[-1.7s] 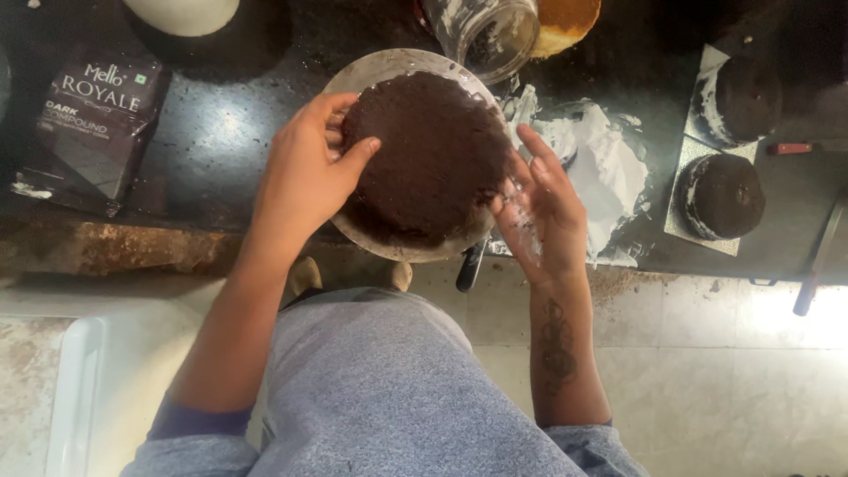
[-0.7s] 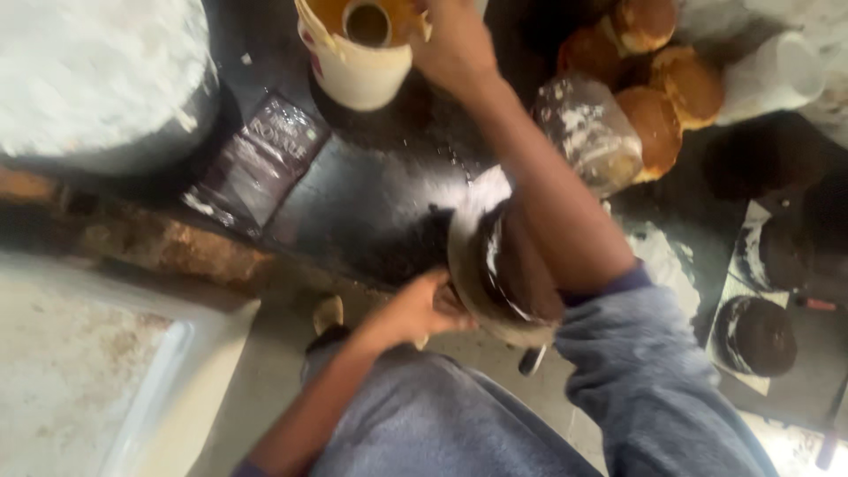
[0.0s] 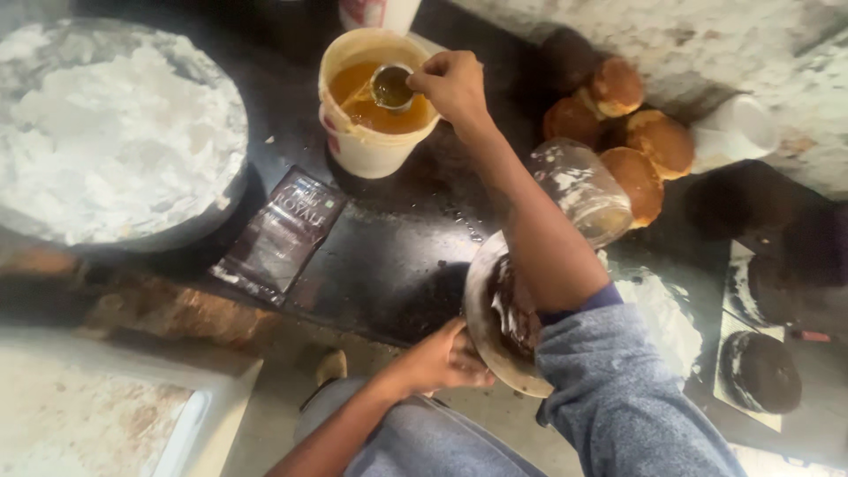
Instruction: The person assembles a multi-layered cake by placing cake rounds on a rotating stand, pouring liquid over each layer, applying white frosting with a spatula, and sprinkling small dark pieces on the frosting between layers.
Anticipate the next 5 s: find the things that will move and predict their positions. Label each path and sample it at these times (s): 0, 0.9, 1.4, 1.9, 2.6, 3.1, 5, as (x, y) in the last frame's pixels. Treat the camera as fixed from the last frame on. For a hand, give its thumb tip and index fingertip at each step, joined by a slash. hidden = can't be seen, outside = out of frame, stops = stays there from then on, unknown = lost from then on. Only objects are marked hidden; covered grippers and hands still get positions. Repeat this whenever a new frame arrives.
cream-filled chocolate layer cake: (514, 305) (514, 305) (528, 288) (525, 287) (533, 295) (534, 291) (546, 301)
round metal cake turntable: (523, 313) (549, 313) stops
small steel cup: (392, 87) (598, 277) (605, 258) (619, 249) (621, 247) (616, 245) hidden
left hand: (486, 384)/(474, 319) (537, 383)/(518, 303) (537, 358)/(516, 290) (532, 354)/(504, 283) (529, 376)/(498, 282) (536, 382)/(504, 285) (547, 395)/(514, 298)
right hand: (405, 76)/(412, 72) (627, 274)/(632, 270) (637, 259)/(645, 256) (658, 245)/(667, 245) (664, 245)/(665, 246) (660, 242)/(659, 242) unknown

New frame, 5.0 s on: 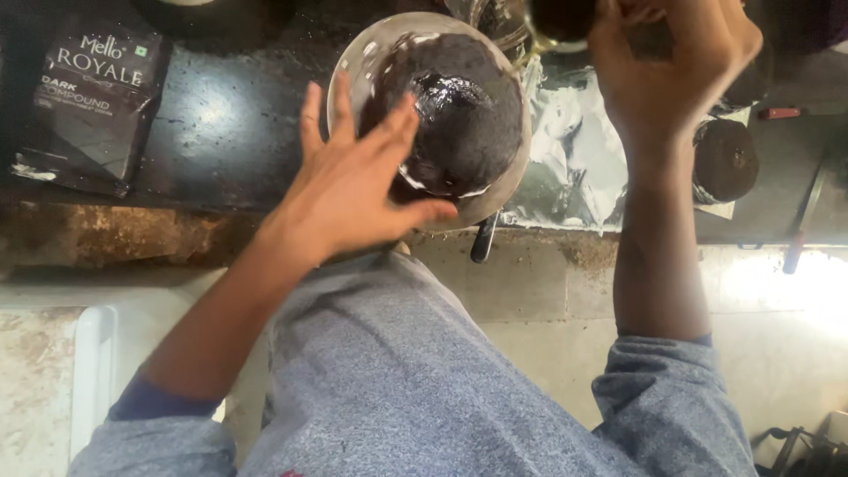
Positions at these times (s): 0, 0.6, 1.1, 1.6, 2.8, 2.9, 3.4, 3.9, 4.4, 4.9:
cream-filled chocolate layer cake: (448, 114) (446, 108) (418, 136) (452, 114) (378, 109) (375, 111) (392, 108) (430, 108) (418, 125) (445, 122)
round metal cake turntable: (429, 122) (433, 119) (431, 136) (437, 125) (389, 128) (387, 129) (395, 122) (424, 119) (417, 133) (432, 129)
black-handled icing spatula: (488, 225) (488, 225) (488, 225) (488, 225) (533, 256) (533, 252) (516, 319) (560, 196) (532, 285) (548, 268)
left hand: (452, 220)/(409, 119) (353, 146)/(323, 120) (424, 214)/(430, 209) (394, 158)/(334, 102) (331, 191)/(324, 160) (316, 177)/(313, 148) (307, 130)/(314, 106) (355, 17)/(370, 30) (422, 262)/(421, 241) (387, 200)/(391, 189)

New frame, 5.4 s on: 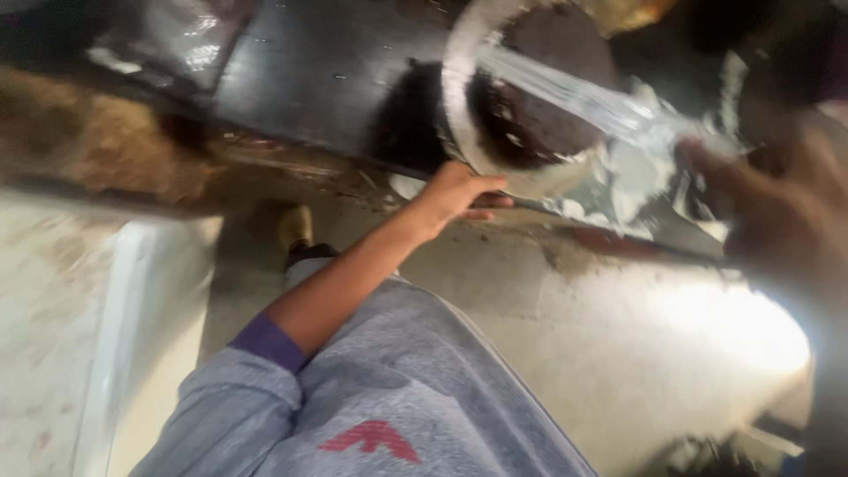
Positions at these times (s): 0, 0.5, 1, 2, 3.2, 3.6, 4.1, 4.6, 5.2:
cream-filled chocolate layer cake: (543, 82) (544, 111) (530, 111) (548, 101) (541, 90) (546, 92) (535, 99) (582, 127) (582, 127)
round metal cake turntable: (530, 93) (526, 118) (516, 115) (517, 104) stops
black-handled icing spatula: (616, 117) (642, 113) (742, 196) hidden (500, 213) stops
left hand: (501, 181)/(507, 188) (465, 93)/(471, 80) (452, 68)/(465, 71) (496, 35)/(473, 18) (452, 36)/(450, 10) (437, 36)/(443, 16) (422, 46)/(452, 42) (572, 142)/(586, 80) (794, 316)/(764, 309)
right hand: (724, 210)/(703, 164) (697, 167)/(694, 129) (742, 256)/(716, 195) (630, 108)/(624, 77) (627, 101)/(616, 60) (640, 108)/(626, 65) (619, 126)/(609, 96) (640, 256)/(636, 221) (689, 429)/(681, 409)

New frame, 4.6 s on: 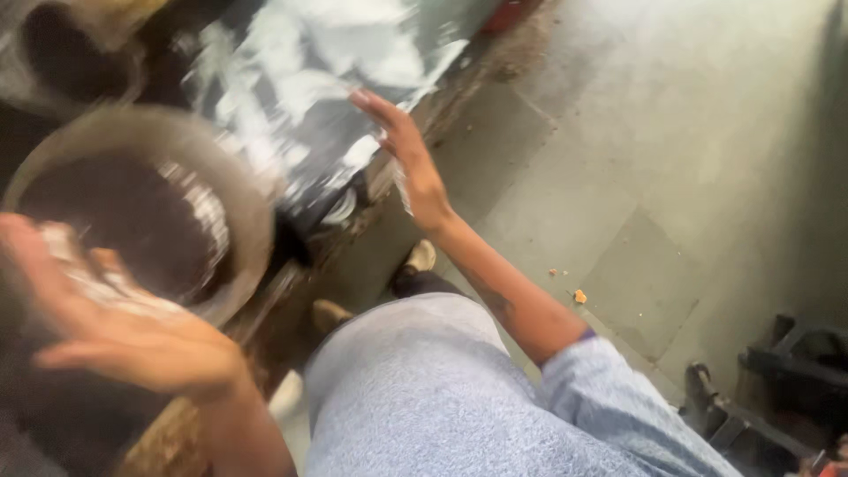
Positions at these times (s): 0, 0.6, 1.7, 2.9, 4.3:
square silver cake board: hidden hidden outside outside (399, 361)
left hand: (81, 354)/(59, 248) outside outside outside (444, 413)/(407, 401)
right hand: (403, 142)/(377, 104) (696, 122)/(676, 107) outside outside (89, 127)/(22, 127)

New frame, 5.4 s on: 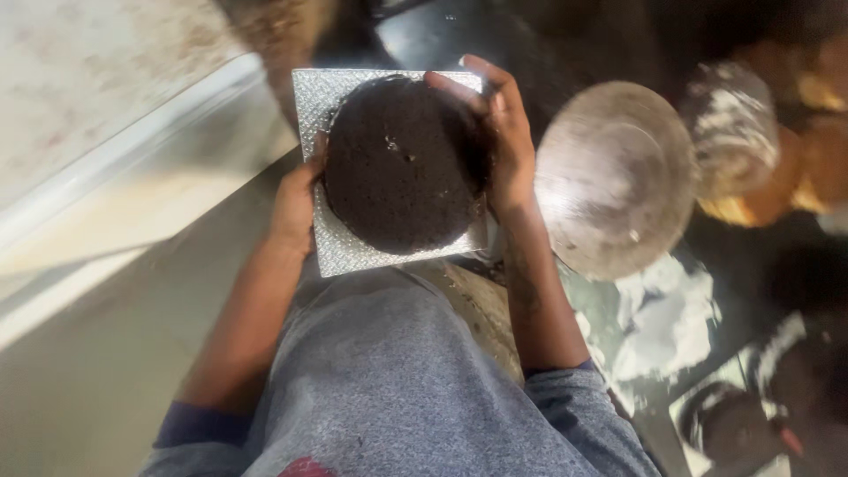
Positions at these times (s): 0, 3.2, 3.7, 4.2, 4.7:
cream-filled chocolate layer cake: (404, 164) hidden hidden hidden (87, 44)
round chocolate sponge layer: hidden hidden (643, 198) (617, 188) (637, 206)
left hand: (317, 149)/(348, 139) (494, 140)/(492, 98) (626, 135)/(596, 132) (636, 181)/(631, 110) (659, 213)/(685, 145)
right hand: (500, 108)/(468, 64) outside (704, 240)/(689, 217) (711, 317)/(719, 303) (688, 358)/(701, 355)

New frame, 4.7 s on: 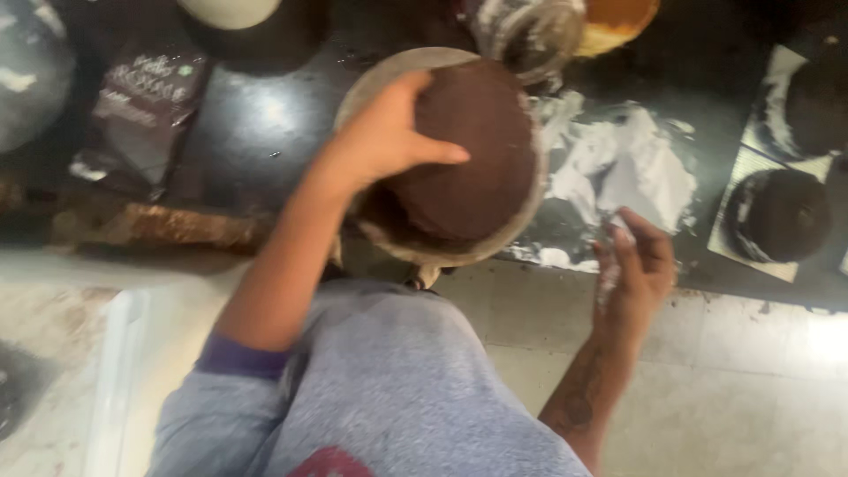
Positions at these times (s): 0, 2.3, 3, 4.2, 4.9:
small steel cup: hidden outside (424, 2) (467, 82) (448, 92)
round chocolate sponge layer: (464, 148) (274, 115) stops
round chocolate sponge layer: (427, 192) (427, 192) (427, 192) (452, 161) (445, 161)
left hand: (466, 157)/(444, 73) (370, 223)/(370, 163) (414, 238)/(404, 139) (408, 242)/(400, 149) (404, 254)/(390, 157)
right hand: (620, 233)/(634, 218) outside outside (508, 83)/(514, 80) (494, 92)/(493, 92)

